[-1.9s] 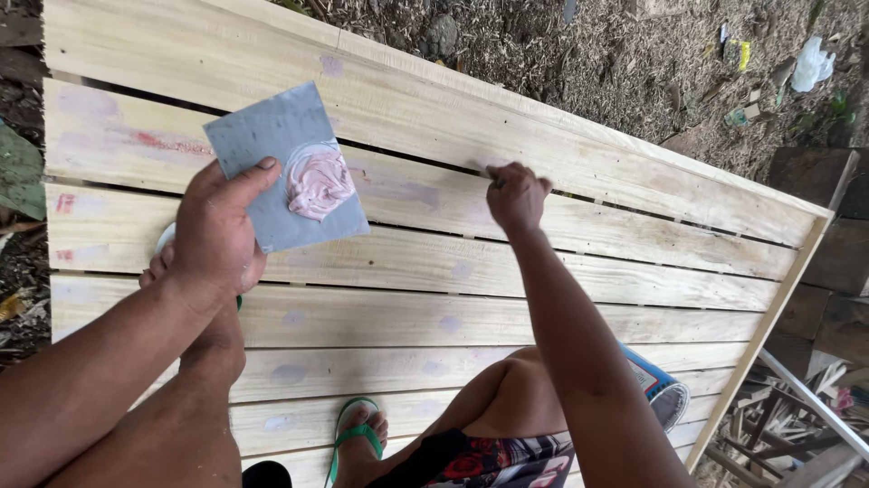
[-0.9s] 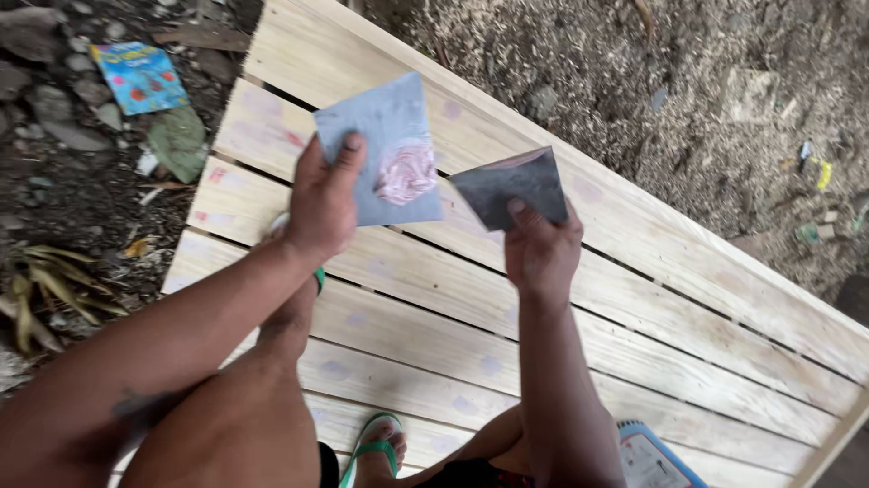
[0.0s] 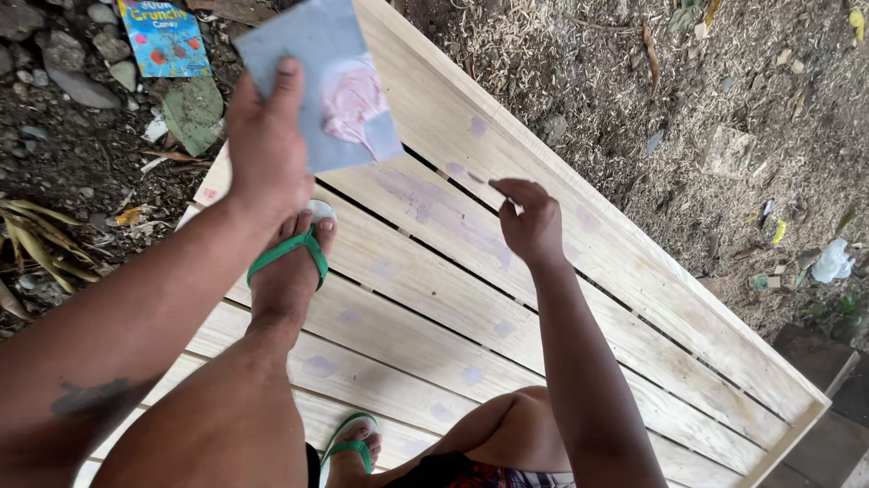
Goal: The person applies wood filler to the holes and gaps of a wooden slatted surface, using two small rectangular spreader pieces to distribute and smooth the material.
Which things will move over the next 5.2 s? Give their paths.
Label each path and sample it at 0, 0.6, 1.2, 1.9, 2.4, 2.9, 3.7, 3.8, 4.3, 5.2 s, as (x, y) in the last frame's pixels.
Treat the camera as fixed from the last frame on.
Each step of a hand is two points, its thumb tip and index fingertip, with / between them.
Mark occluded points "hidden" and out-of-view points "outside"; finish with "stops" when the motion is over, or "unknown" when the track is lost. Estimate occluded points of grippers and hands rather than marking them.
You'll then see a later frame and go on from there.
large gray metal spreader with pink filler: (323, 84) (238, 92) (95, 71) (26, 86) (30, 85) (145, 70) outside outside hidden hidden
small dark metal spreader: (489, 186) (491, 155) (347, 68) (302, 75) (320, 52) (336, 64) (706, 182) (823, 207) outside hidden
left hand: (286, 66)/(296, 56) (188, 68)/(201, 44) (10, 52)/(35, 22) outside outside (64, 60)/(89, 37) outside outside unknown
right hand: (506, 202)/(490, 184) (494, 169)/(482, 152) (373, 87)/(350, 64) (336, 86)/(314, 73) (349, 68)/(324, 39) (348, 91)/(334, 47) (703, 211)/(737, 169) (809, 255)/(854, 197) outside unknown

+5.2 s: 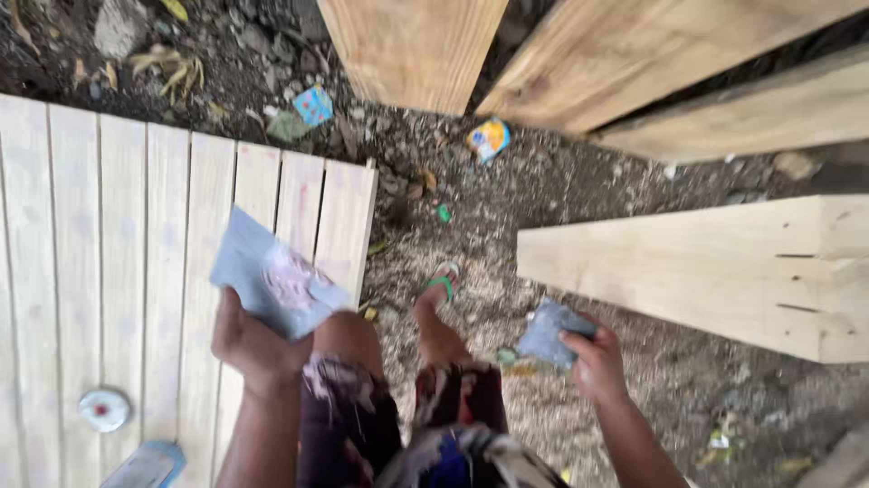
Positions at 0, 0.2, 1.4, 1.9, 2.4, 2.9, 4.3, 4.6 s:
large gray metal spreader with pink filler: (276, 275) (309, 303) (265, 384) (330, 273) (338, 279) (342, 280) (327, 378) (327, 383)
small dark metal spreader: (555, 333) (549, 328) (385, 379) (399, 206) (386, 195) (378, 189) (385, 362) (367, 388)
left hand: (223, 290)/(253, 248) (267, 318)/(290, 282) (247, 411)/(250, 378) (312, 282)/(312, 270) (322, 282)/(324, 275) (325, 283)/(328, 276) (314, 391)/(316, 373) (317, 396)/(320, 378)
right hand: (564, 331)/(562, 313) (545, 337)/(539, 322) (398, 375)/(376, 371) (401, 201)/(401, 198) (384, 196)/(382, 194) (379, 201)/(380, 194) (396, 372)/(372, 370) (380, 389)/(359, 386)

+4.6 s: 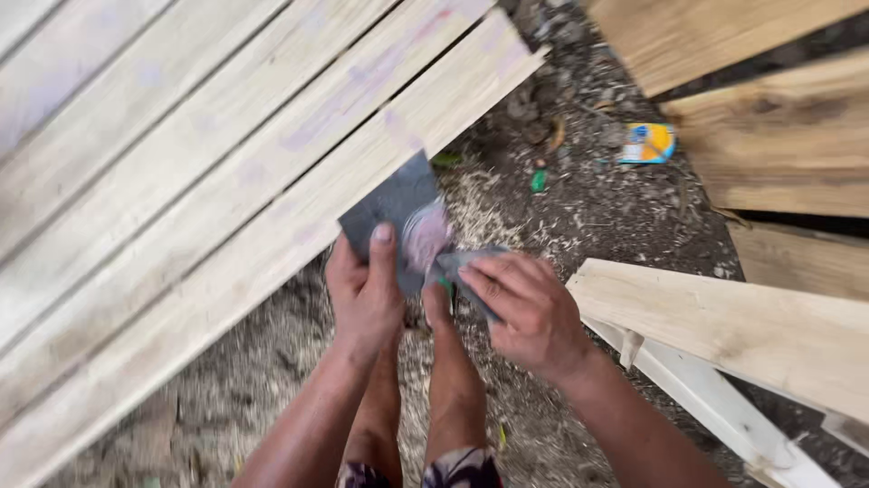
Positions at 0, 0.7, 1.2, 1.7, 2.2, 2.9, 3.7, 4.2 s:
large gray metal spreader with pink filler: (403, 224) (317, 196) (322, 215) (314, 215) (314, 215) (305, 213) (310, 304) (274, 364)
small dark metal spreader: (471, 275) (452, 206) (421, 173) (435, 161) (418, 167) (432, 167) hidden hidden
left hand: (384, 230)/(387, 209) (290, 198)/(297, 180) (302, 213)/(307, 199) (294, 218)/(301, 199) (291, 217)/(299, 199) (283, 214)/(296, 196) (288, 320)/(288, 291) (245, 372)/(253, 345)
right hand: (487, 291)/(465, 263) (459, 209)/(458, 200) (422, 176)/(425, 168) (424, 174)/(432, 158) (413, 176)/(423, 162) (423, 173)/(427, 158) (389, 310)/(364, 302) (282, 325)/(276, 296)

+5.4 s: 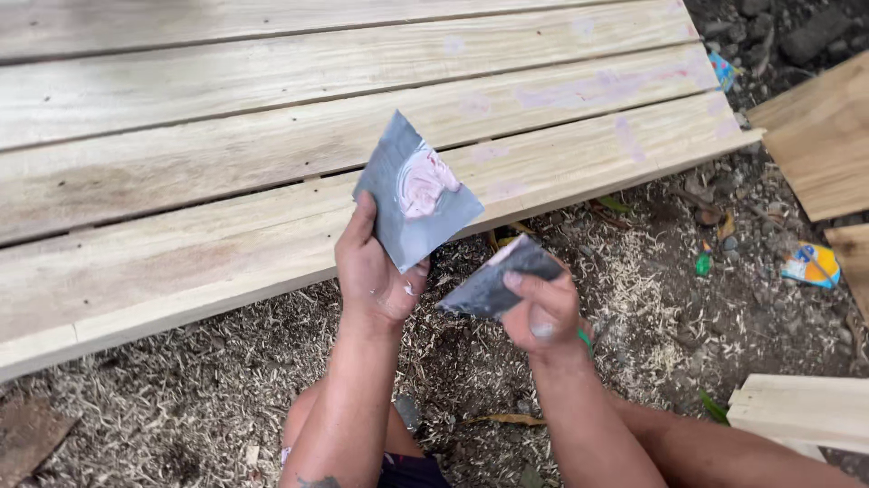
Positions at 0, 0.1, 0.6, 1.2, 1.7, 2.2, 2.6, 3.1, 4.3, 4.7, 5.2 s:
large gray metal spreader with pink filler: (414, 191) (431, 199) (454, 201) (441, 192) (358, 186) (389, 209) (390, 210) (389, 212) (460, 278) (265, 306) (287, 317)
small dark metal spreader: (500, 281) (493, 277) (517, 293) (470, 318) (500, 288) (490, 247) (484, 256) (486, 256) (502, 216) (455, 258) (344, 307)
left hand: (364, 194)/(408, 175) (384, 199)/(425, 180) (402, 205)/(436, 191) (388, 214)/(442, 188) (318, 214)/(340, 176) (349, 226)/(369, 193) (350, 224)/(368, 192) (350, 224)/(369, 194) (398, 264)/(408, 233) (229, 317)/(258, 270) (281, 349)/(306, 319)
right hand: (513, 280)/(505, 263) (520, 262)/(506, 241) (533, 281)/(513, 277) (465, 297)/(457, 286) (513, 283)/(510, 270) (480, 249)/(499, 233) (477, 254)/(498, 238) (475, 245)/(496, 228) (498, 164)/(442, 130) (447, 262)/(444, 239) (361, 312)/(332, 319)

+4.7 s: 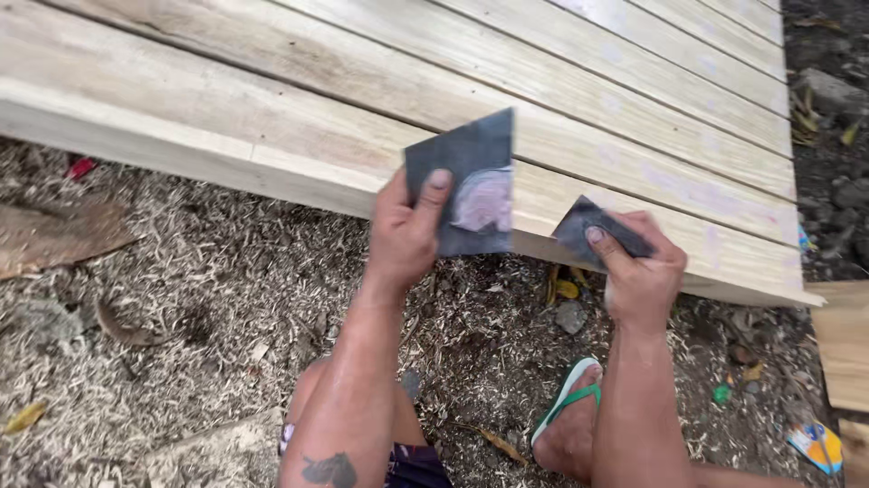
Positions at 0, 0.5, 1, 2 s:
large gray metal spreader with pink filler: (466, 186) (502, 194) (390, 166) (432, 195)
small dark metal spreader: (597, 233) (545, 208) (472, 263) hidden
left hand: (450, 175)/(466, 160) (491, 213)/(505, 205) (349, 172)/(366, 146) (378, 177)/(402, 171)
right hand: (589, 234)/(596, 214) (546, 222)/(541, 210) (465, 260)/(473, 260) (441, 245)/(450, 249)

